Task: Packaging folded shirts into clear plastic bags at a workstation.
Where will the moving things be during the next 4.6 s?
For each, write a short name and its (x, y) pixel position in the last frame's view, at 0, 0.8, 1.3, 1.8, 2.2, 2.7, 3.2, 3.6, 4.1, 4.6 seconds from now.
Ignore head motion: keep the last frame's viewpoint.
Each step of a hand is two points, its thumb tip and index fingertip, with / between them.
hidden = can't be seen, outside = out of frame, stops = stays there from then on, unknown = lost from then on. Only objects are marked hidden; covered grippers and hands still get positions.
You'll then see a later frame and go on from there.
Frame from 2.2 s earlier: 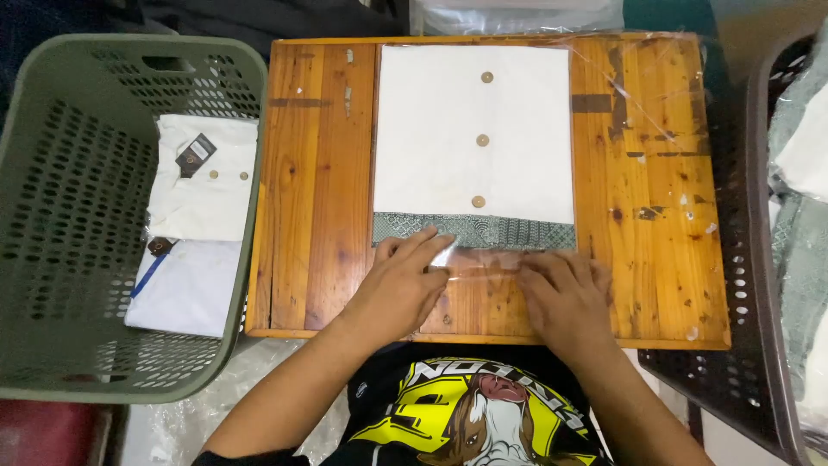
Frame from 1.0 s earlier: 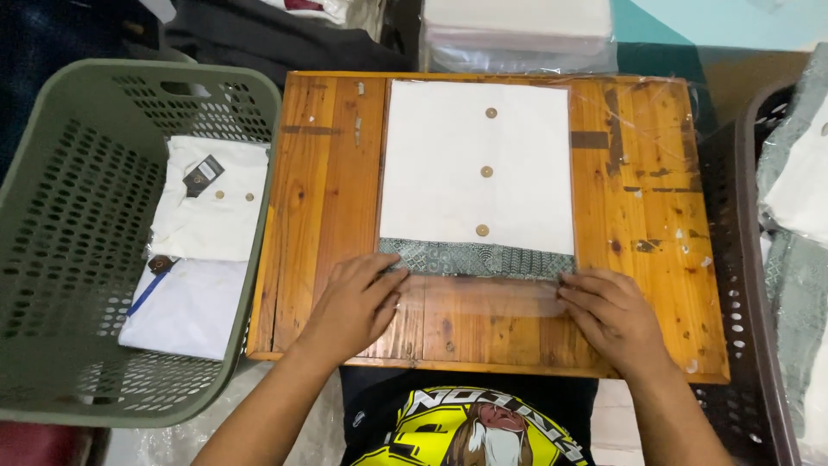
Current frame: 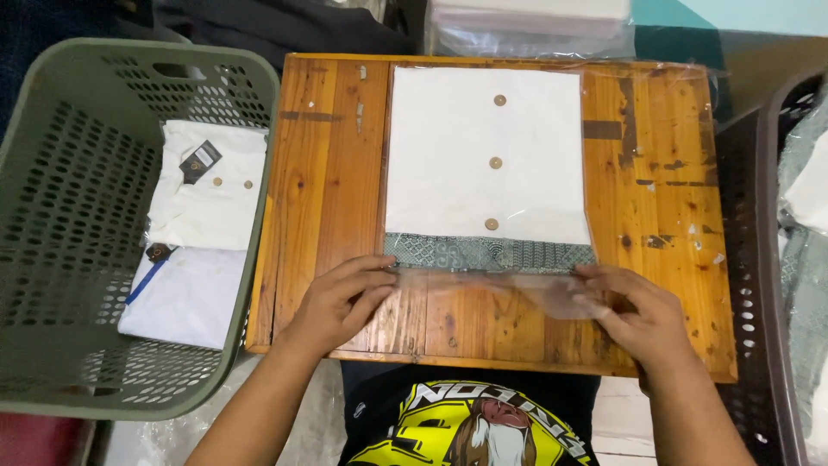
left hand: (388, 292)/(397, 280) (381, 277)/(391, 269) (382, 262)/(391, 259) (382, 269)/(392, 268) (385, 260)/(394, 258) (380, 259)/(391, 255) (382, 253)/(388, 255) (379, 246)/(385, 252) stops
right hand: (581, 310)/(586, 284) (581, 292)/(574, 279) (587, 284)/(580, 274) (585, 299)/(576, 290) (591, 281)/(582, 275) (589, 286)/(580, 278) (586, 273)/(582, 275) (595, 275)/(591, 271) (590, 264)/(584, 267) (593, 259)/(591, 265)

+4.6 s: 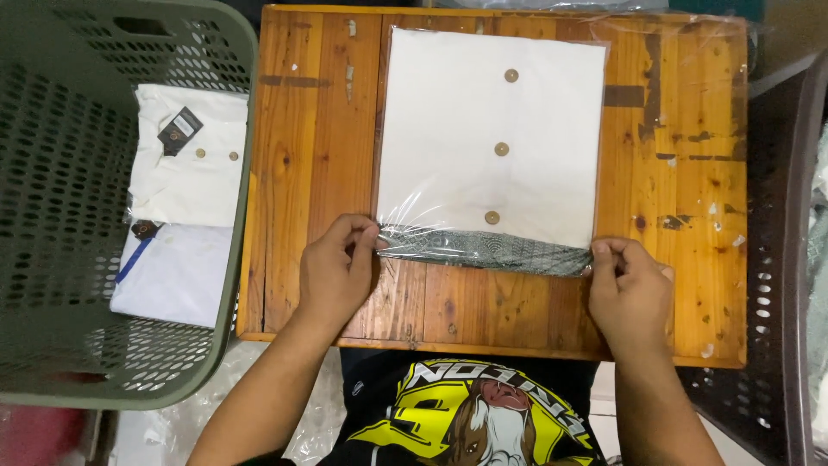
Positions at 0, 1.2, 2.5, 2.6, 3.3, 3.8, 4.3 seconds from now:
bagged white shirt with green patterned trim: (492, 150) (493, 149) (493, 147) (492, 149) (499, 169) (616, 193) (475, 199)
left hand: (372, 231)/(378, 233) (376, 232)/(371, 232) (420, 269)/(412, 221) (416, 265)/(415, 226) (348, 170)/(326, 109) (414, 148)/(430, 108) (378, 143)/(372, 126)
right hand: (604, 244)/(601, 249) (594, 247)/(618, 259) (490, 295)/(529, 237) (466, 288)/(498, 216) (565, 257)/(565, 211) (709, 262)/(737, 337) (584, 203)/(621, 179)

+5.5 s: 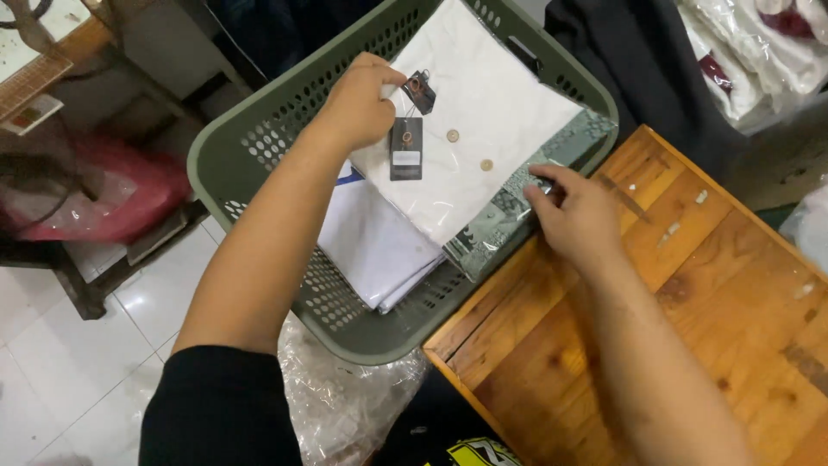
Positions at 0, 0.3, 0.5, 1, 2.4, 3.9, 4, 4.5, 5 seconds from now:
folded white shirt with green patterned trim: outside outside outside outside outside outside (781, 457) (750, 432) (757, 437)
clear plastic bag: hidden hidden hidden hidden outside outside outside (813, 460) (825, 459)
left hand: (378, 102)/(401, 81) (389, 88)/(411, 69) (439, 171)/(434, 131) (418, 217)/(449, 151) outside/(781, 455) (768, 387)/(738, 342) (711, 356)/(719, 289) (705, 383)/(688, 364) (747, 392)/(712, 372)
right hand: (529, 189)/(529, 173) (510, 174)/(519, 163) (522, 191)/(529, 187) (519, 187)/(524, 183) outside (725, 441)/(751, 419) (723, 425)/(723, 392) (759, 425)/(797, 403) (761, 439)/(800, 414)

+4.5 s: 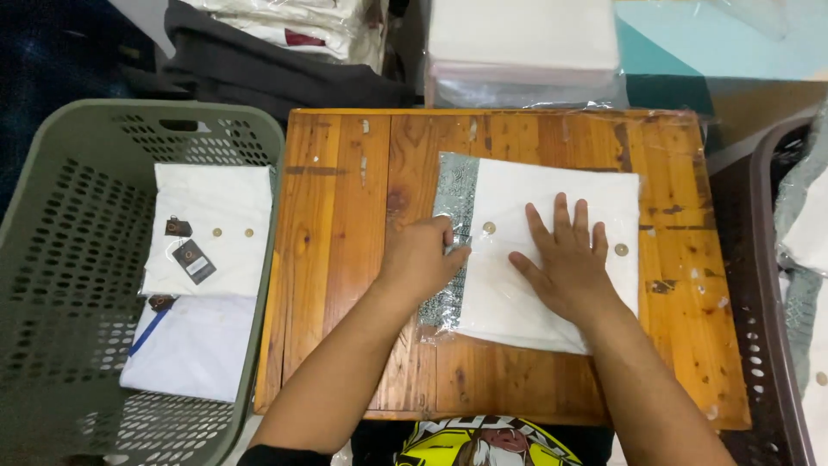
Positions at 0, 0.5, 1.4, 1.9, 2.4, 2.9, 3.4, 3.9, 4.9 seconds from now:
folded white shirt with green patterned trim: (533, 252) (539, 247) (539, 244) (543, 248) (541, 247) (545, 240) (545, 240) (543, 237) (537, 241)
clear plastic bag: (530, 252) (537, 244) (539, 238) (544, 242) (543, 240) (544, 233) (542, 234) (538, 232) (540, 239)
left hand: (465, 253)/(447, 249) (478, 240)/(455, 244) (464, 226)/(460, 219) (473, 241)/(471, 228) (465, 234)/(463, 218) (422, 201)/(419, 185) (447, 255)/(426, 271) (405, 272)/(402, 265) (444, 221)/(441, 230)
right hand: (512, 251)/(531, 212) (524, 258)/(541, 216) (522, 255)/(538, 215) (526, 257)/(539, 216) (525, 255)/(538, 215) (566, 238)/(566, 208) (592, 225)/(577, 203) (603, 221)/(581, 209) (648, 222)/(649, 213)

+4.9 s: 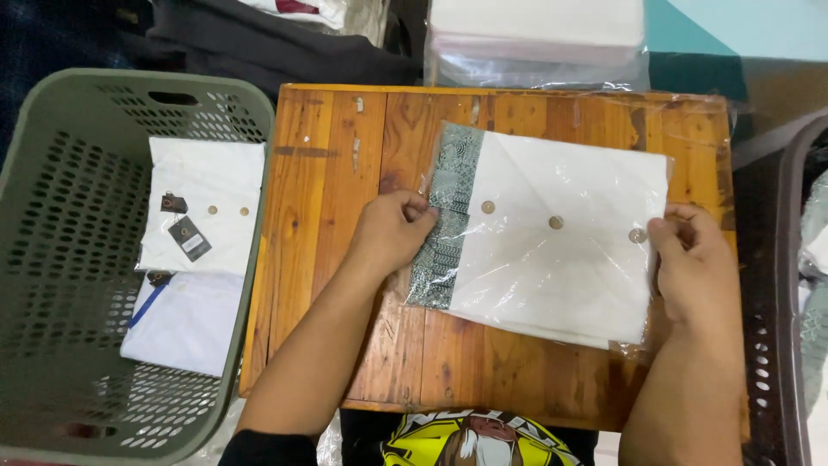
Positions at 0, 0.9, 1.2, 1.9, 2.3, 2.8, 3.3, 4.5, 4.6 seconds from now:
folded white shirt with green patterned trim: (537, 236) (475, 213) stops
clear plastic bag: (537, 237) (718, 240) (643, 220) (541, 221) (494, 203) (507, 214) (512, 199) (509, 227) (506, 228)
left hand: (436, 212)/(433, 221) (383, 209)/(371, 208) (406, 182)/(423, 200) (412, 203)/(405, 206) (403, 237)/(406, 206) (409, 212)/(410, 205) (404, 199)/(397, 185) (383, 190)/(382, 174) (381, 181)/(380, 170)
right hand: (657, 222)/(659, 211) outside (512, 311)/(470, 296) (445, 376)/(420, 304) (595, 207)/(628, 185) (596, 190)/(599, 180) (614, 200)/(624, 175) (630, 181)/(651, 164) (630, 182)/(649, 170)

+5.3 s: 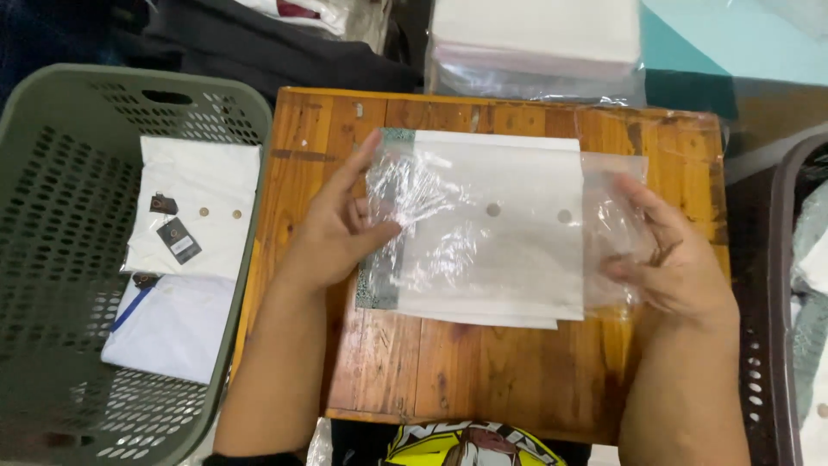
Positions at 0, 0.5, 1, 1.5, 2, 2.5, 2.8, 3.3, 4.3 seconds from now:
clear plastic bag: (505, 230) (498, 209) (501, 204) (505, 229) (469, 240) (498, 210) (477, 209) (472, 256) (484, 293)
left hand: (396, 225)/(377, 140) (401, 231)/(396, 157) (401, 215)/(395, 188) (391, 201)/(400, 189) (375, 203)/(371, 176) (368, 205)/(407, 163) (452, 223)/(464, 222) (464, 261)/(483, 284) (460, 306)/(469, 266)
right hand: (609, 266)/(613, 180) (589, 252)/(592, 180) (584, 232)/(588, 177) (590, 233)/(595, 210) (585, 249)/(572, 248) (489, 272)/(502, 240) (475, 276)/(490, 218) (470, 336)/(499, 218) (461, 325)/(468, 262)

